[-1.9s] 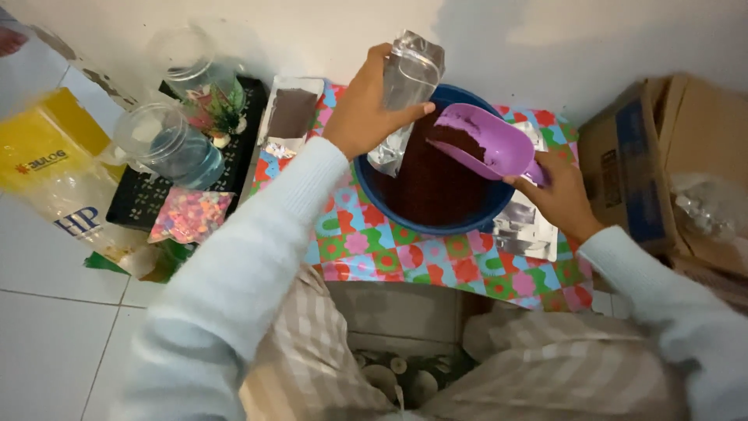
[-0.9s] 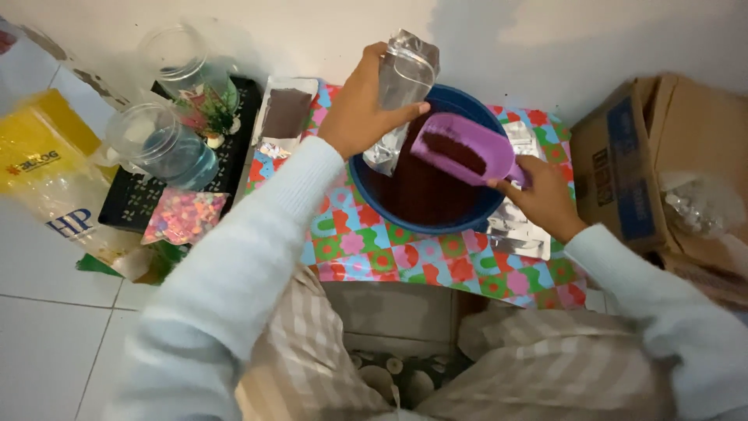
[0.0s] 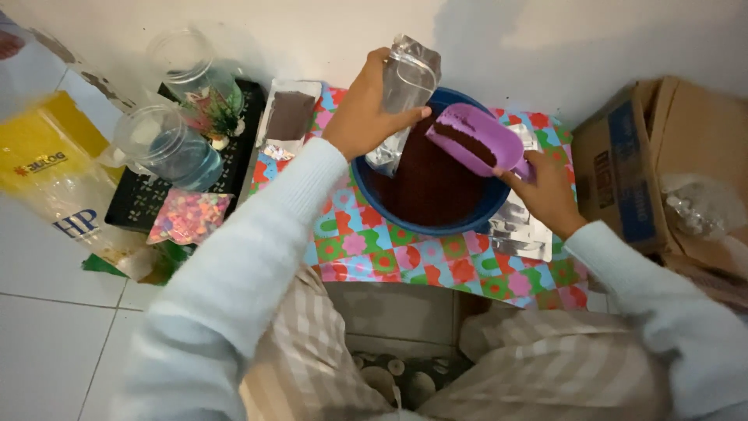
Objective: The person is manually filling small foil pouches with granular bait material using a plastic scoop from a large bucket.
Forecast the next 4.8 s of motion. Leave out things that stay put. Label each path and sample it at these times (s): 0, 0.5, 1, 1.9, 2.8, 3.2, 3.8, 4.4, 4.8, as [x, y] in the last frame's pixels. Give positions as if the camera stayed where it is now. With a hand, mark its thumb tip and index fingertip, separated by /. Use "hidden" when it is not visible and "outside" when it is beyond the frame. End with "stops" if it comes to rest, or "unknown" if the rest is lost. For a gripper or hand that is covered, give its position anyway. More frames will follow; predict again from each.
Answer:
silver foil pouch with clear front: [403, 102] [405, 102] [406, 101] [398, 95] [408, 82] [396, 80] [399, 91] stops
left hand: [426, 112]/[393, 50] [426, 117]/[395, 52] [426, 118]/[395, 53] [415, 116]/[385, 56] [423, 109]/[387, 42] [406, 106]/[377, 40] [412, 115]/[383, 51] [412, 112]/[381, 45] [404, 115]/[383, 49]
right hand: [497, 172]/[513, 161] [494, 173]/[507, 166] [493, 172]/[510, 168] [502, 181]/[531, 176] [503, 188]/[521, 181] [502, 186]/[521, 178] [504, 186]/[521, 178] [500, 181]/[516, 177] [497, 179]/[516, 178]

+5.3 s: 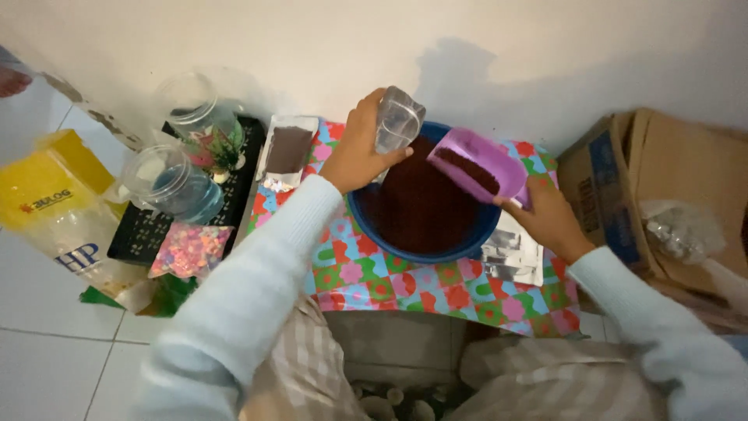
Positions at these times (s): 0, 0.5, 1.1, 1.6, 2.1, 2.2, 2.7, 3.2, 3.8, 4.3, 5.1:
silver foil pouch with clear front: [394, 129] [398, 134] [395, 133] [398, 132] [398, 139] [400, 137] [400, 139] stops
purple plastic scoop: [480, 166] [468, 175] [478, 162] [468, 174] [467, 177] [464, 180] [466, 178] [475, 168] [475, 168] [467, 178] [475, 165]
left hand: [414, 151]/[384, 87] [423, 152]/[385, 91] [422, 146]/[383, 89] [419, 153]/[386, 87] [419, 162]/[397, 95] [421, 161]/[397, 93] [422, 158]/[394, 92] [423, 159]/[395, 94] [426, 164]/[395, 101] [423, 161]/[394, 96] [422, 166]/[393, 102]
right hand: [497, 202]/[524, 199] [488, 207]/[516, 202] [489, 203]/[510, 195] [489, 206]/[507, 196] [487, 206]/[506, 202] [485, 210]/[500, 196] [491, 210]/[504, 195] [490, 199]/[512, 203] [489, 205]/[517, 206] [489, 207]/[506, 201] [494, 199]/[515, 200]

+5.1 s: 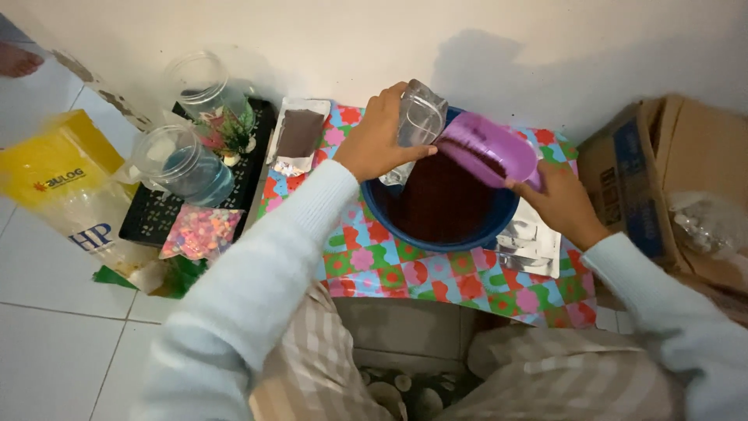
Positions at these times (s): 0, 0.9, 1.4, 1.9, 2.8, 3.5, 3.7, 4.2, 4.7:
silver foil pouch with clear front: [414, 129] [414, 129] [414, 132] [421, 131] [419, 126] [422, 130] [423, 134] [426, 140] [425, 141]
purple plastic scoop: [491, 151] [479, 164] [471, 169] [507, 147] [498, 151] [533, 67] [528, 82] [533, 89] [532, 95]
left hand: [437, 151]/[407, 85] [437, 150]/[408, 87] [433, 151]/[411, 87] [439, 145]/[415, 86] [437, 147]/[418, 83] [437, 151]/[422, 87] [437, 154]/[424, 89] [440, 160]/[430, 95] [437, 161]/[428, 98]
right hand: [510, 186]/[532, 187] [500, 190]/[513, 193] [491, 200]/[505, 190] [521, 181]/[531, 178] [511, 186]/[538, 188] [577, 101]/[587, 66] [582, 104]/[588, 75] [584, 85]/[622, 76] [609, 97]/[624, 77]

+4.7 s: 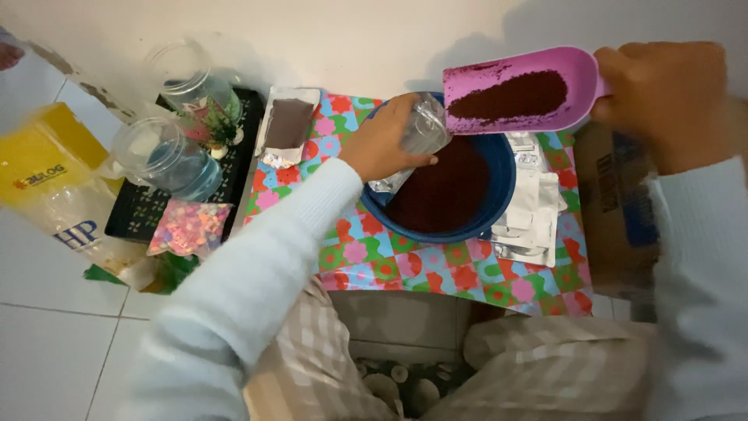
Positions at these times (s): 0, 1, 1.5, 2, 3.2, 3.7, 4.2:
purple plastic scoop: [524, 91] [521, 90] [514, 91] [506, 89] [513, 94] [517, 89] [510, 91]
right hand: [601, 93]/[616, 73] [610, 87]/[617, 62] [587, 74]/[611, 57] [598, 68]/[599, 53] [604, 95]/[594, 68] [592, 91]/[582, 55] [617, 93]/[602, 65]

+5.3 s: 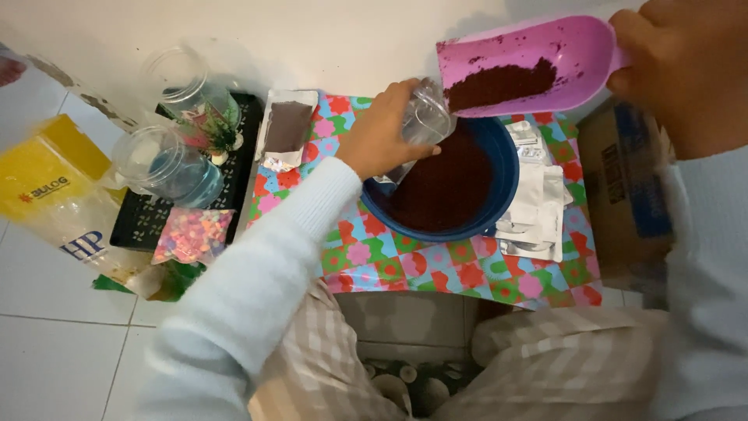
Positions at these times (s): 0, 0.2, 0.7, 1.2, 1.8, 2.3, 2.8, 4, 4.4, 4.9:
purple plastic scoop: [528, 67] [512, 79] [508, 79] [509, 78] [512, 75] [500, 85] [520, 71] [512, 70] [500, 75] [498, 76]
right hand: [635, 68]/[633, 38] [612, 66]/[609, 43] [606, 64]/[603, 43] [619, 64]/[607, 38] [614, 68]/[606, 41] [605, 67]/[591, 40] [623, 69]/[616, 36] [627, 53]/[617, 49] [611, 39]/[594, 38] [594, 25]/[594, 38]

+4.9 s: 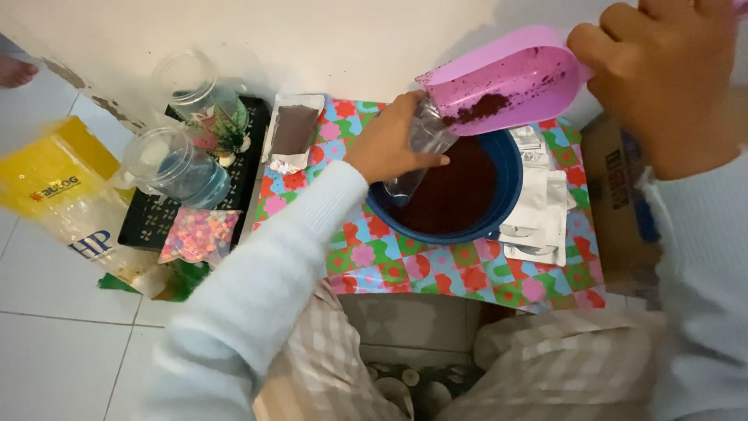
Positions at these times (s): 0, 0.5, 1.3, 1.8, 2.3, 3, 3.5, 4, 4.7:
silver foil pouch with clear front: [423, 143] [424, 145] [423, 143] [424, 143] [409, 102] [455, 121] [473, 121] [487, 114] [511, 105]
purple plastic scoop: [506, 82] [500, 77] [519, 59] [510, 71] [509, 153] [496, 216] stops
left hand: [441, 160]/[424, 91] [445, 158]/[425, 94] [449, 153]/[428, 84] [448, 152]/[423, 86] [414, 101]/[374, 52] [469, 123]/[439, 50] [402, 73]/[384, 54] [420, 114]/[420, 149] [445, 146]/[459, 159]
right hand: [601, 33]/[601, 46] [595, 29]/[592, 40] [632, 45]/[621, 41] [609, 27]/[598, 37] [561, 164]/[571, 149] [476, 197]/[493, 99] [451, 215]/[433, 162] [443, 206]/[447, 123] [459, 204]/[459, 119]

